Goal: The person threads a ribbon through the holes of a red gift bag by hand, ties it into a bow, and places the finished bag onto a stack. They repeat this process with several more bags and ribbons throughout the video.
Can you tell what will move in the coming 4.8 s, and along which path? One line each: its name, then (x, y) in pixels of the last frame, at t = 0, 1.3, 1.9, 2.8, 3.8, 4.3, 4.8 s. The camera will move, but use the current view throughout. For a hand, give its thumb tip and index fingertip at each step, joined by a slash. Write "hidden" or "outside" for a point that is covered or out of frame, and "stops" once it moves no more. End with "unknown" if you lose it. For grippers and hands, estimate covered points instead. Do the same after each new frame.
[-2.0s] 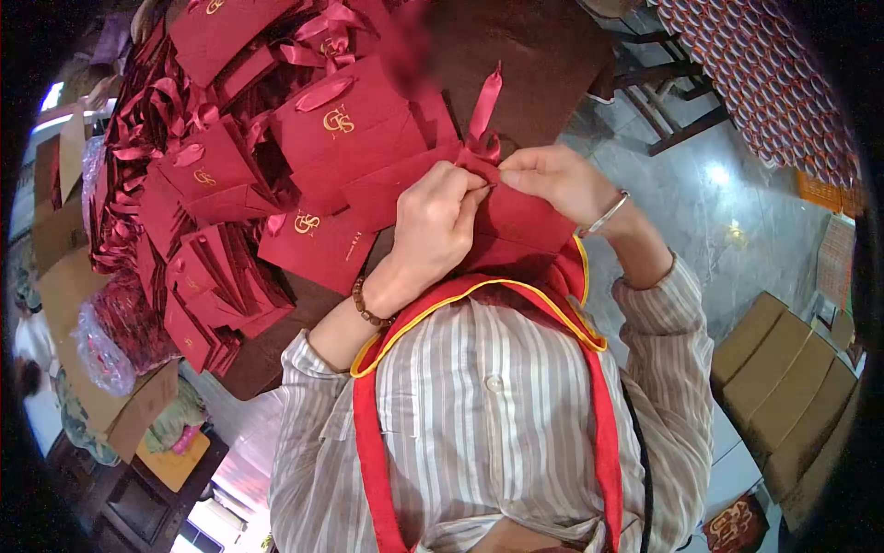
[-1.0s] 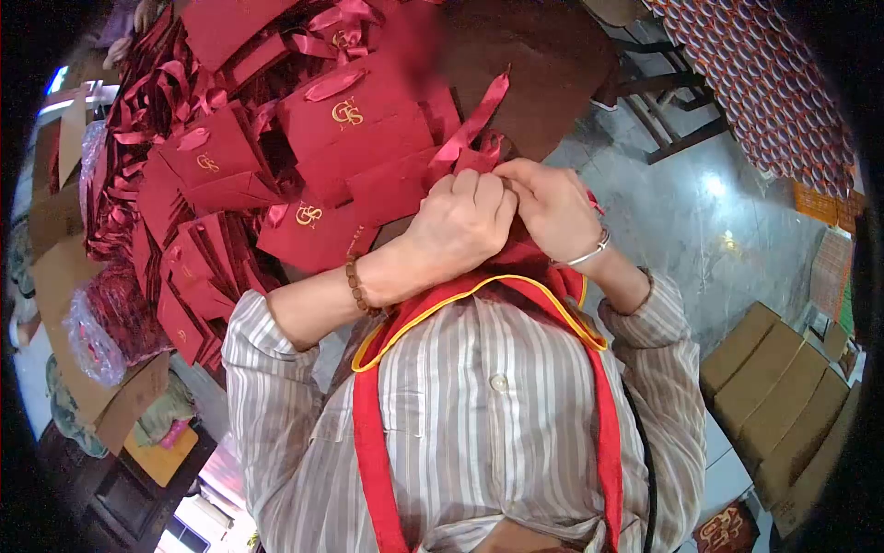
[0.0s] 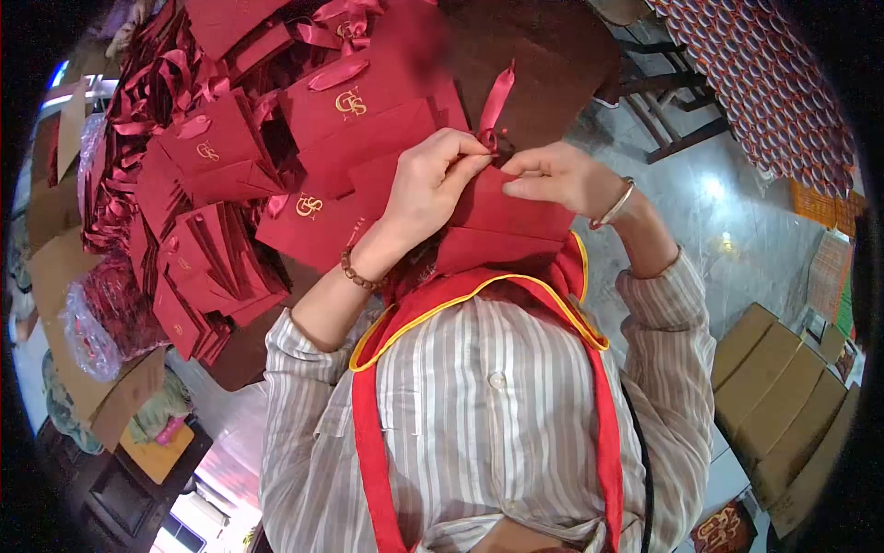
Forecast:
red gift bag with gold logo: (508, 218) (519, 219) (520, 221) (529, 231) (522, 225) stops
left hand: (480, 159)/(479, 153) (481, 182)/(478, 177) (482, 182)/(481, 180) (496, 200)/(495, 191) (496, 189)/(498, 177) (501, 177)/(504, 169) (499, 168)/(497, 169)
right hand: (513, 195)/(500, 187) (517, 189)/(503, 177) (512, 188)/(504, 172) (516, 188)/(505, 173) (523, 186)/(510, 167) (526, 188)/(510, 175) (536, 195)/(521, 193)

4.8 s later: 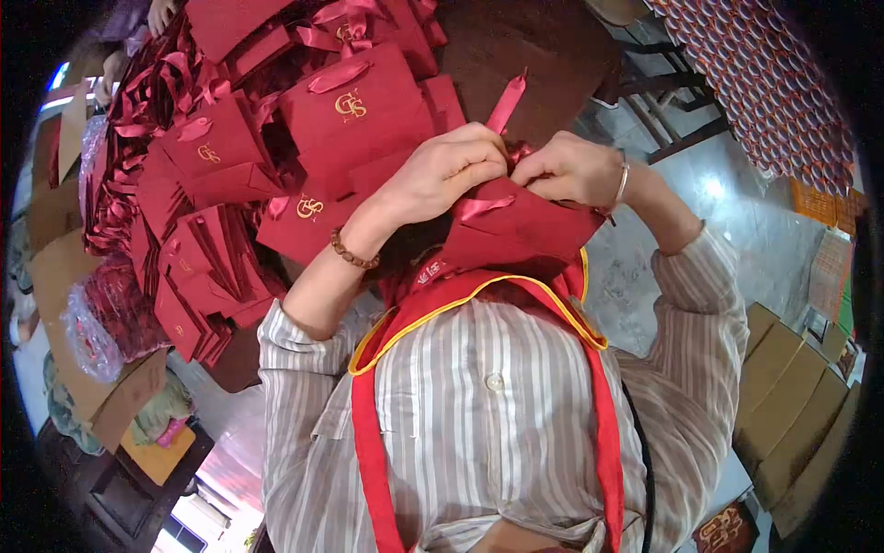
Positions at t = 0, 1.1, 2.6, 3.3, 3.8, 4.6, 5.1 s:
red gift bag with gold logo: (519, 227) (533, 223) (522, 224) (498, 214) stops
red satin ribbon: (506, 108) (505, 121) (420, 208) (427, 185) (489, 161) (441, 209) (463, 204)
left hand: (498, 169)/(496, 170) (496, 186)/(485, 190) (411, 221)/(433, 206) (406, 115)/(410, 94) (498, 163)/(501, 154) (451, 306)/(473, 273) (466, 238)/(489, 218)
right hand: (535, 196)/(521, 194) (588, 130)/(581, 107) (569, 202)/(561, 203) (540, 194)/(539, 190) (538, 194)/(533, 187) (540, 187)/(534, 190) (540, 198)/(534, 192)

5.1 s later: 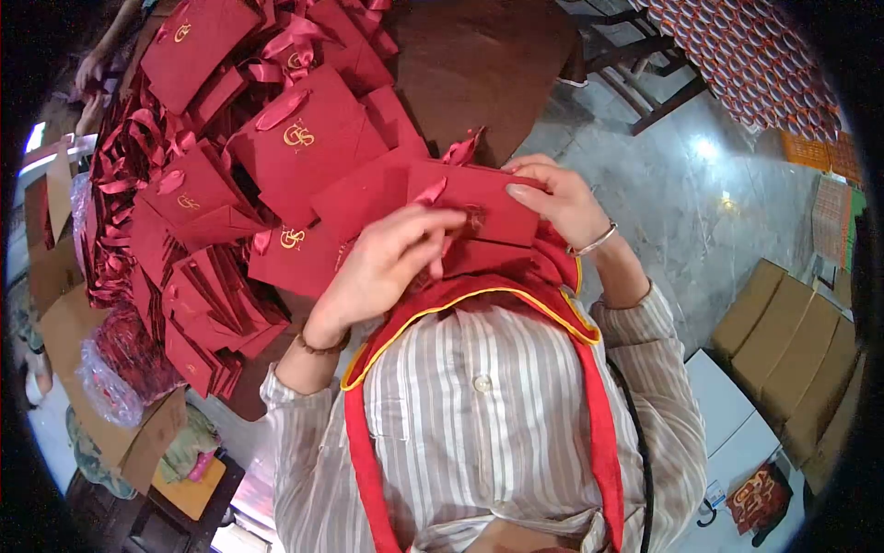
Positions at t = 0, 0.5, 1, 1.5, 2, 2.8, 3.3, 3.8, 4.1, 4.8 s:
red gift bag with gold logo: (477, 218) (474, 219) (474, 217) (482, 221) (489, 222) (493, 226) (493, 222) (472, 215) (480, 218) (488, 219)
red satin ribbon: (431, 214) (422, 195) (409, 186) (389, 193) (389, 201) (389, 197) (404, 189) (399, 190) stops
left hand: (438, 248)/(459, 224) (458, 209)/(459, 194) (449, 201)/(447, 192) (478, 203)/(477, 192) (485, 206)/(487, 200) (478, 214)/(479, 210) (479, 213)/(486, 200) (459, 208)/(460, 195) (474, 205)/(472, 194) (482, 204)/(477, 204)

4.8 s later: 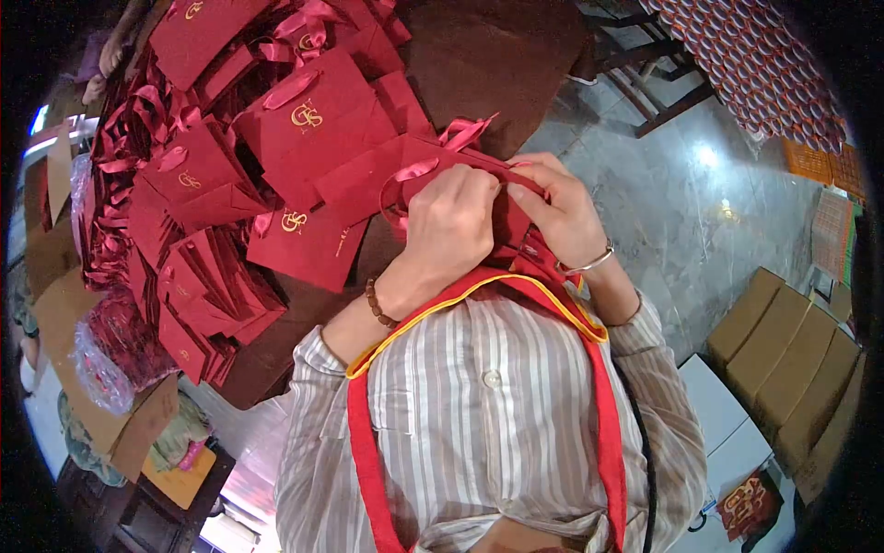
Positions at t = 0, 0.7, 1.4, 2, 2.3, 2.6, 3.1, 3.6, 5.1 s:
red gift bag with gold logo: (497, 207) (509, 202) (516, 220) (521, 225) (522, 216) (523, 214) (522, 219) (515, 219) (520, 209)
red satin ribbon: (403, 176) (453, 153) (449, 163) (451, 164) (448, 155) (451, 155) (437, 163) (439, 162) (444, 152)
left hand: (492, 191)/(488, 191) (517, 196)/(525, 179) (510, 196)/(517, 187) (515, 193)/(518, 187) (510, 190)/(518, 182) (517, 193)/(524, 187) (512, 188)/(519, 182) (505, 185)/(513, 176) (517, 185)/(519, 176)
right hand: (517, 192)/(508, 177) (538, 195)/(525, 171) (539, 198)/(534, 184) (533, 197)/(534, 186) (544, 182)/(532, 178) (548, 174)/(526, 179) (542, 173)/(533, 182) (520, 170)/(514, 158) (546, 186)/(523, 177)

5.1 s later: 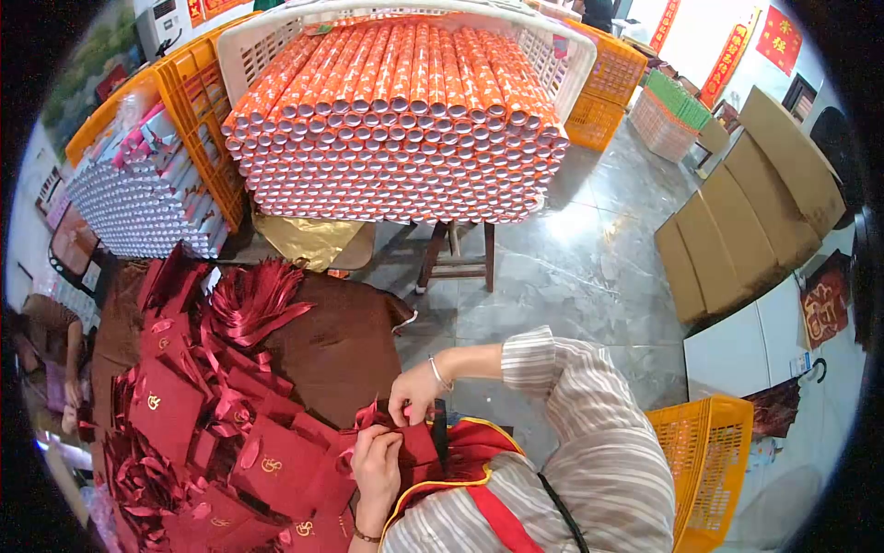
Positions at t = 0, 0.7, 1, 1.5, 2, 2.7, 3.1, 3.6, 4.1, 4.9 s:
red gift bag with gold logo: (412, 449) (407, 447) (393, 456) (389, 461) (387, 466) (385, 465) (385, 463) (388, 461) (398, 466) (381, 478)
red satin ribbon: (351, 451) (380, 450) (390, 450) (381, 459) (389, 456) (383, 444) (376, 442) (384, 439) (394, 469) (378, 468)
left hand: (398, 441)/(394, 436) (380, 430)/(379, 425) (377, 435)/(379, 429) (379, 436)/(383, 430) (382, 443)/(387, 437) (379, 435)/(385, 427) (343, 431)/(349, 414) (366, 449)/(366, 435) (376, 475)/(368, 465) (366, 479)/(368, 465)
right hand: (415, 427)/(404, 430) (410, 427)/(405, 429) (403, 425)/(403, 428) (397, 424)/(402, 427) (387, 357)/(386, 361) (404, 386)/(399, 373) (408, 425)/(402, 419) (411, 419)/(408, 417) (417, 435)/(412, 443) (378, 452)/(372, 448)

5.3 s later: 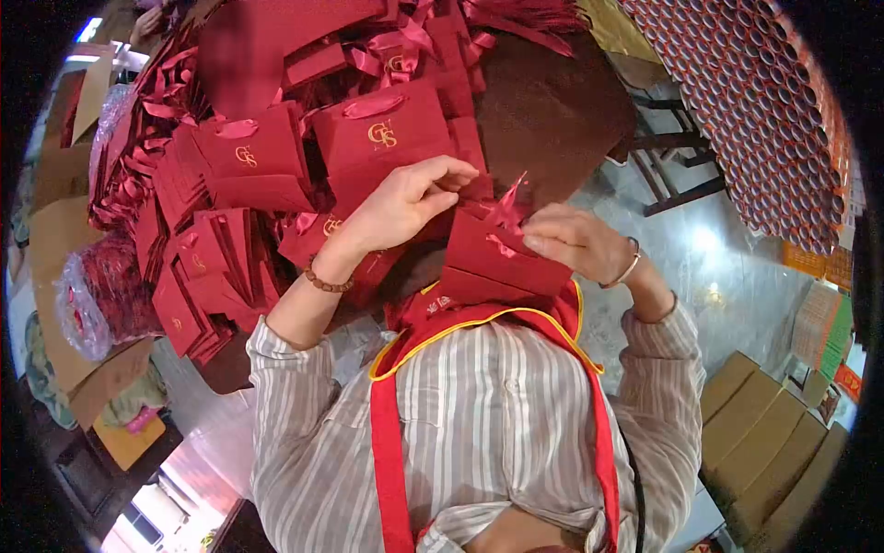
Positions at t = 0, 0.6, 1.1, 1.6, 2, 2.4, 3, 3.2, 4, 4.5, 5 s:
red gift bag with gold logo: (503, 257) (481, 281) (487, 287) (458, 231) (230, 296) (211, 255) (222, 272) (229, 275) (218, 265) (194, 259) (169, 290)
red satin ribbon: (501, 246) (489, 277) (490, 225) (491, 177) (221, 253) (196, 218) (207, 237) (209, 245) (193, 237) (174, 229) (147, 261)
stack of red gift bags: (211, 263) (211, 263) (211, 263) (211, 263) (211, 263) (211, 263) (249, 277) (249, 277) (235, 270) (208, 266) (180, 298)
left hand: (456, 202)/(474, 177) (509, 245)/(525, 225) (512, 284)/(518, 267) (402, 217)/(361, 133) (210, 304)/(180, 268) (187, 258)/(172, 242) (213, 274)/(182, 276) (219, 295)/(206, 275) (214, 282)/(199, 268) (178, 304)/(149, 309) (167, 339)/(171, 340)
right hand: (534, 248)/(528, 238) (502, 297)/(525, 278) (528, 287)/(531, 204) (512, 194)/(512, 163) (250, 260)/(226, 173) (241, 299)/(238, 225) (235, 288)/(240, 241) (236, 256)/(245, 255) (222, 262)/(236, 216) (230, 285)/(201, 262) (208, 321)/(193, 300)

